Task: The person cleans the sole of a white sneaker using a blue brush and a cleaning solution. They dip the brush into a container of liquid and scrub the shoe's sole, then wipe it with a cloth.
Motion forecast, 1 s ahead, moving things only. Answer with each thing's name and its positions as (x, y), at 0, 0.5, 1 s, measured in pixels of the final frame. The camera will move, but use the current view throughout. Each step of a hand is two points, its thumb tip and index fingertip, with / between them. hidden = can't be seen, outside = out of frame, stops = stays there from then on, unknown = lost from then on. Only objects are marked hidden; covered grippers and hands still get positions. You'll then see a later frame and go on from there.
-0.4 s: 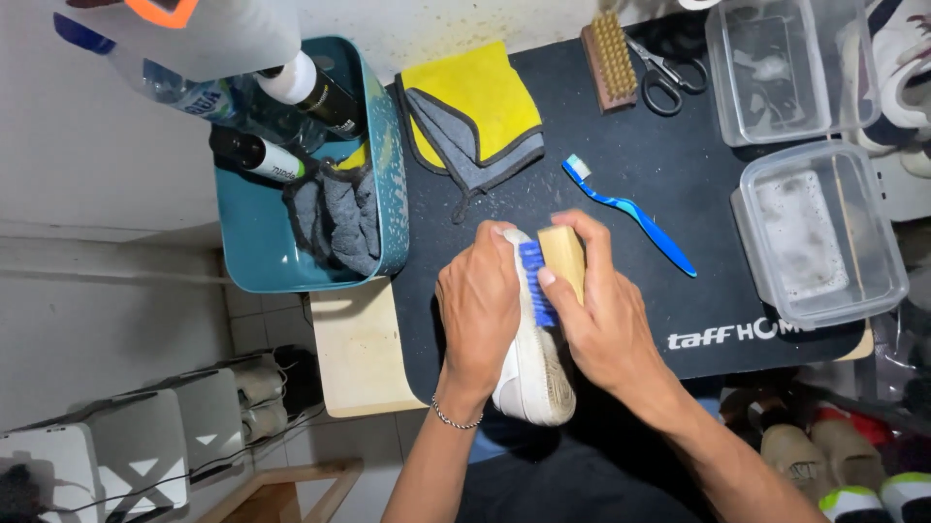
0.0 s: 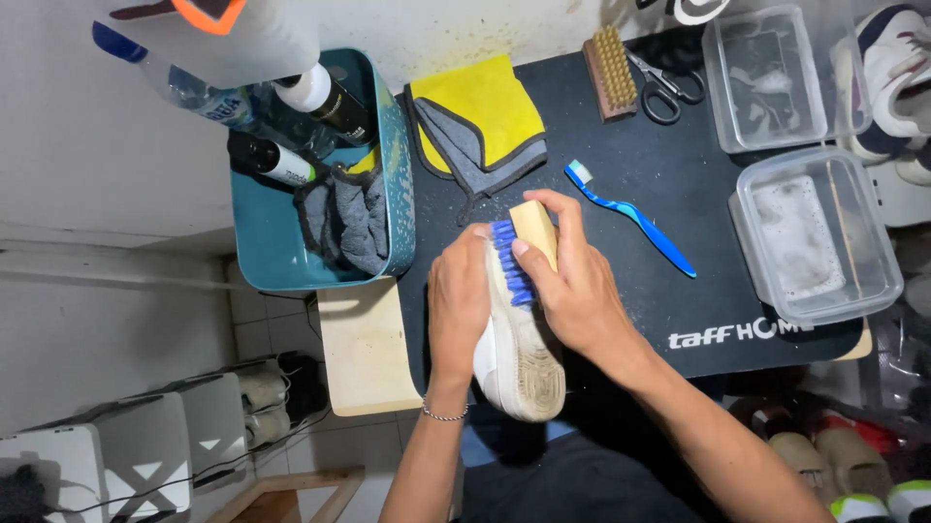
white sneaker: (515, 331) (553, 328) (553, 328)
wooden brush with blue bristles: (525, 251) (594, 274) (617, 296)
left hand: (473, 229)/(500, 240) (387, 258)/(466, 207) (501, 183)/(501, 139)
right hand: (520, 248)/(529, 198) (581, 278)/(593, 215) (613, 295)/(617, 236)

